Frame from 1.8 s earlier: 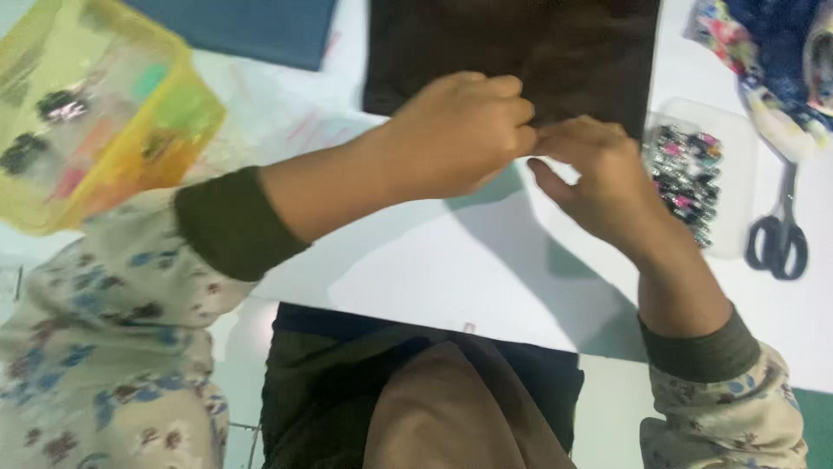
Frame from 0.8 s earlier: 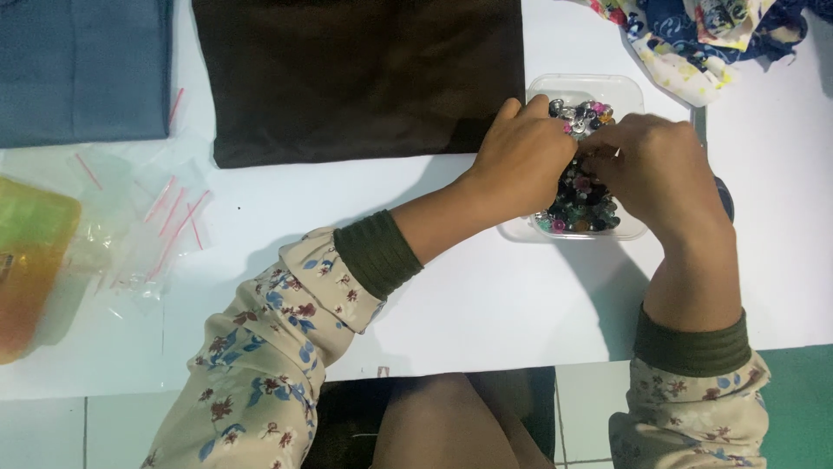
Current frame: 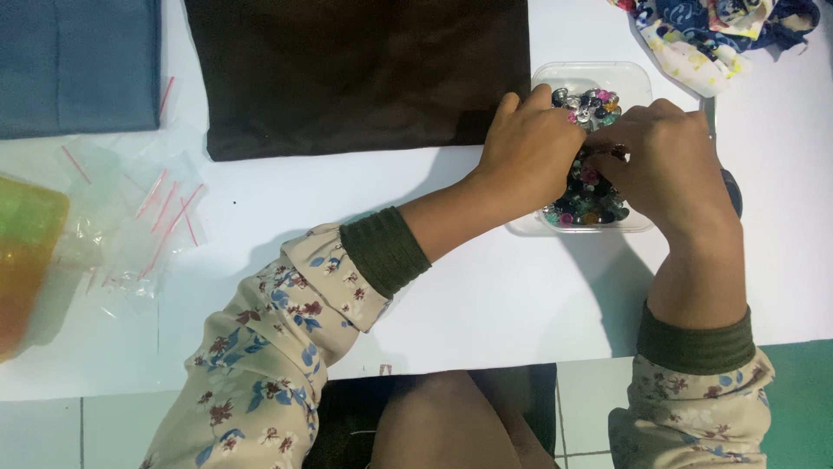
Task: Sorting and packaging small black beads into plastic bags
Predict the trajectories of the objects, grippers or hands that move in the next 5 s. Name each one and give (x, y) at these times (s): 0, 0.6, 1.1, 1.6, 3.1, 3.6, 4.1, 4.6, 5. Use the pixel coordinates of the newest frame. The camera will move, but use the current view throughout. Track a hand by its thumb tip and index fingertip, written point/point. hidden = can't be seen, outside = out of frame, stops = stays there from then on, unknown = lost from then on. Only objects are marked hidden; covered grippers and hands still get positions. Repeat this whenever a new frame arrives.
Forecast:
left hand: (547, 154)/(562, 163) (556, 155)/(566, 164) (473, 153)/(475, 143) (368, 184)/(370, 179) (427, 176)/(437, 165) (555, 151)/(565, 160) (536, 146)/(549, 168) (542, 148)/(554, 165) (549, 139)/(563, 152)
right hand: (607, 155)/(585, 135) (605, 161)/(587, 142) (520, 129)/(515, 128) (386, 182)/(386, 172) (551, 96)/(538, 78) (625, 130)/(617, 124) (623, 127)/(595, 123) (624, 138)/(595, 129) (617, 142)/(601, 125)

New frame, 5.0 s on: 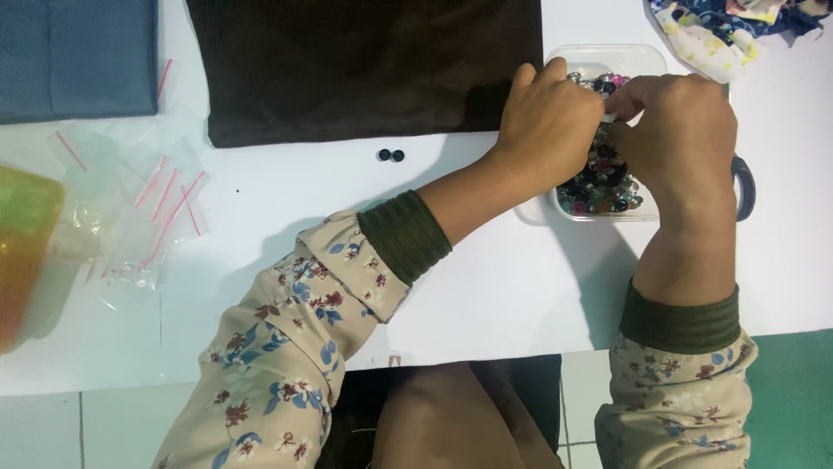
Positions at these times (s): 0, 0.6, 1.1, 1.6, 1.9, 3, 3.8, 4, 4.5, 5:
small black bead: hidden (592, 120) (373, 166) (381, 180) (383, 178) hidden hidden hidden hidden hidden
small black bead: hidden (629, 62) (416, 173) (395, 172) (395, 171) hidden hidden hidden hidden hidden
left hand: (559, 125)/(573, 138) (586, 126)/(585, 121) (372, 176)/(363, 164) (377, 191)/(367, 172) (377, 189)/(369, 180) (464, 163)/(468, 157) (590, 114)/(582, 130) (583, 112)/(576, 128) (571, 122)/(578, 129) (564, 109)/(582, 123)
right hand: (628, 128)/(612, 111) (637, 76)/(631, 47) (413, 174)/(407, 172) (398, 179)/(384, 155) (402, 178)/(390, 156) (486, 121)/(498, 139) (583, 152)/(597, 155) (591, 147)/(607, 153) (596, 143)/(590, 129) (606, 132)/(606, 113)

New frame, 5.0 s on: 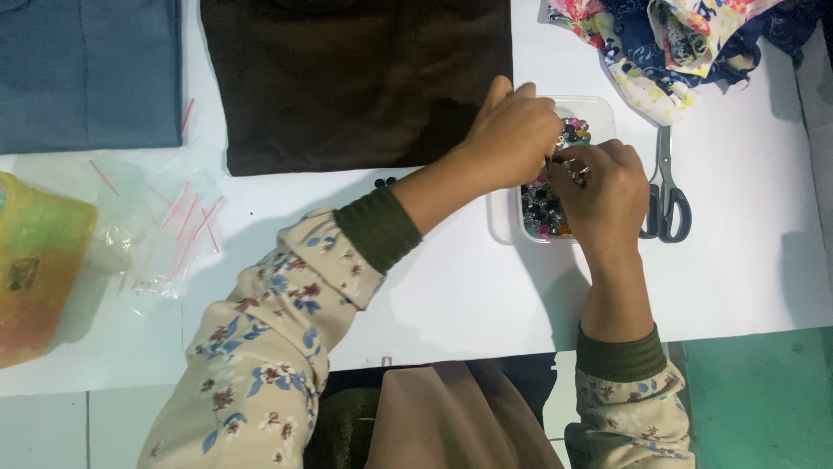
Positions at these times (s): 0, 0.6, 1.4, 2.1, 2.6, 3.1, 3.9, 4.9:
small black bead: hidden (411, 213) (401, 209) (392, 202) stops
left hand: (530, 148)/(545, 160) (383, 221)/(377, 213) (377, 223)/(371, 216) (371, 215)/(367, 195) (467, 206)/(469, 192) (530, 190)/(535, 203) (543, 177)/(540, 191) (471, 183)/(475, 168)
right hand: (563, 170)/(562, 154) (417, 215)/(413, 206) (408, 213)/(405, 205) (402, 210)/(399, 197) (503, 177)/(500, 164) (567, 213)/(548, 209) (553, 203)/(558, 202) (505, 191)/(509, 176)

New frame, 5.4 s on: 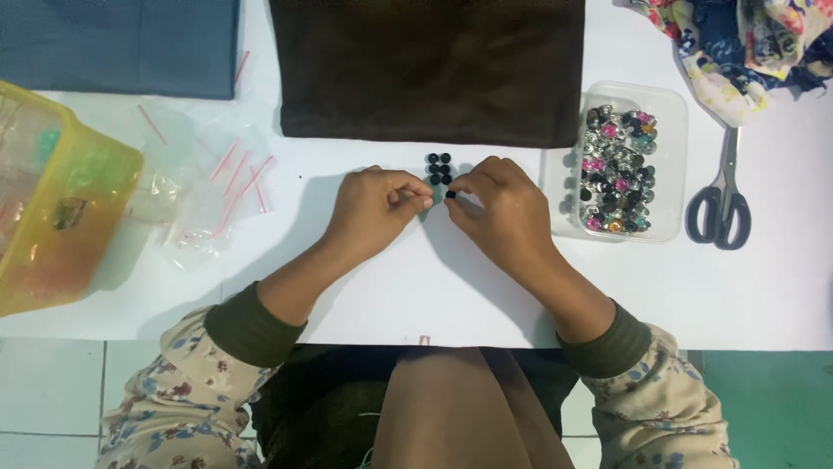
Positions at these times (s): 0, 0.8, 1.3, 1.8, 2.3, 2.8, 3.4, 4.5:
small clear zip bag: hidden hidden (258, 183) (221, 201) (194, 184) (290, 143) (359, 166) (359, 174)
left hand: (425, 204)/(428, 197) (424, 202)/(421, 193) (252, 199)/(237, 182) (230, 218)/(209, 185) (208, 197)/(175, 171) (306, 146)/(303, 144) (382, 152)/(364, 148) (385, 181)/(391, 141)
right hand: (456, 196)/(457, 189) (456, 195)/(456, 184) (318, 211)/(309, 204) (241, 180)/(235, 177) (199, 166)/(202, 166) (293, 130)/(280, 128) (373, 131)/(365, 125) (370, 169)/(361, 154)

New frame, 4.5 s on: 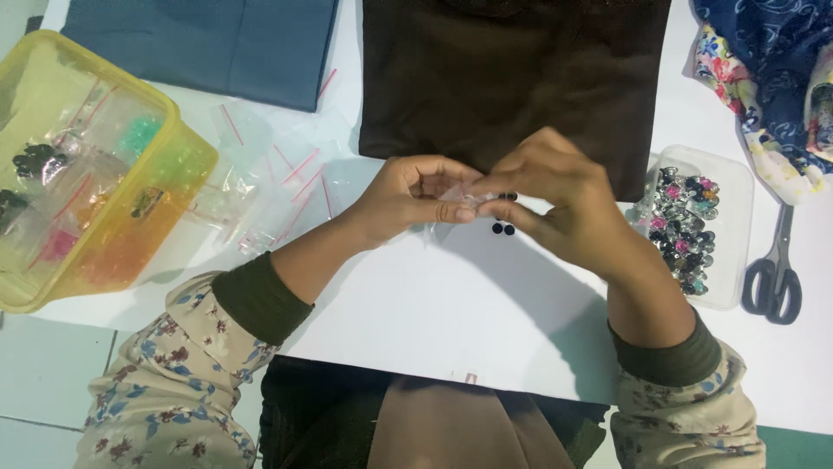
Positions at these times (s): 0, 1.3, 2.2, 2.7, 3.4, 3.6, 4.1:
small black bead: (501, 197) (484, 173) hidden hidden hidden hidden hidden
small black bead: (512, 197) hidden hidden hidden (516, 200) (516, 199) (508, 175)
small clear zip bag: (456, 208) (456, 204) (440, 226) (441, 221) (449, 211) stops
left hand: (479, 218)/(485, 179) (476, 218)/(473, 170) (470, 234)/(459, 195) (476, 230)/(486, 178) (475, 231)/(483, 175) stops
right hand: (476, 206)/(471, 191) (492, 177)/(496, 164) (466, 208)/(459, 211) (473, 217)/(463, 214) (524, 209)/(513, 196) (521, 208)/(514, 195) (505, 187)/(505, 170)

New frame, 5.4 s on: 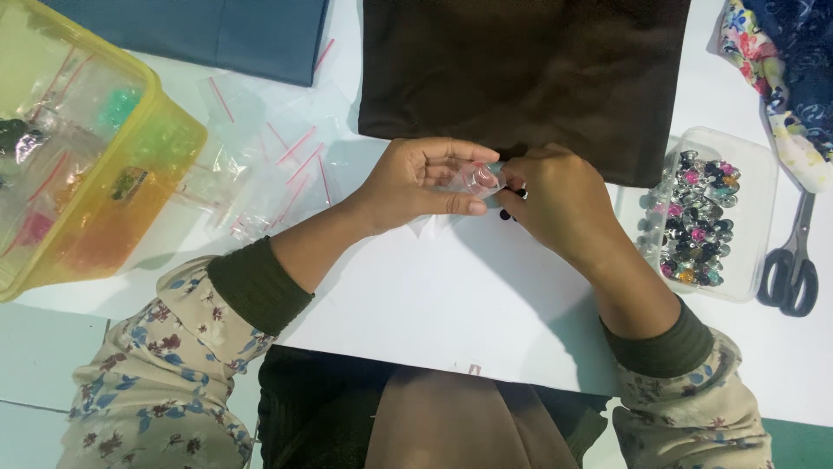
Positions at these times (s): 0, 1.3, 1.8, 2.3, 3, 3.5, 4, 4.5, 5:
small black bead: (521, 193) (521, 193) (526, 192) (522, 163) hidden hidden hidden hidden hidden
small black bead: (509, 202) (509, 202) (509, 202) (509, 202) (509, 202) (508, 202) (511, 170) (488, 175) hidden
right hand: (508, 194)/(506, 185) (546, 192)/(531, 181) (535, 201)/(523, 185) (517, 174)/(519, 156) (529, 170)/(522, 160) (517, 203)/(510, 196) (514, 182)/(520, 163) (492, 185)/(492, 166) (523, 177)/(525, 165)

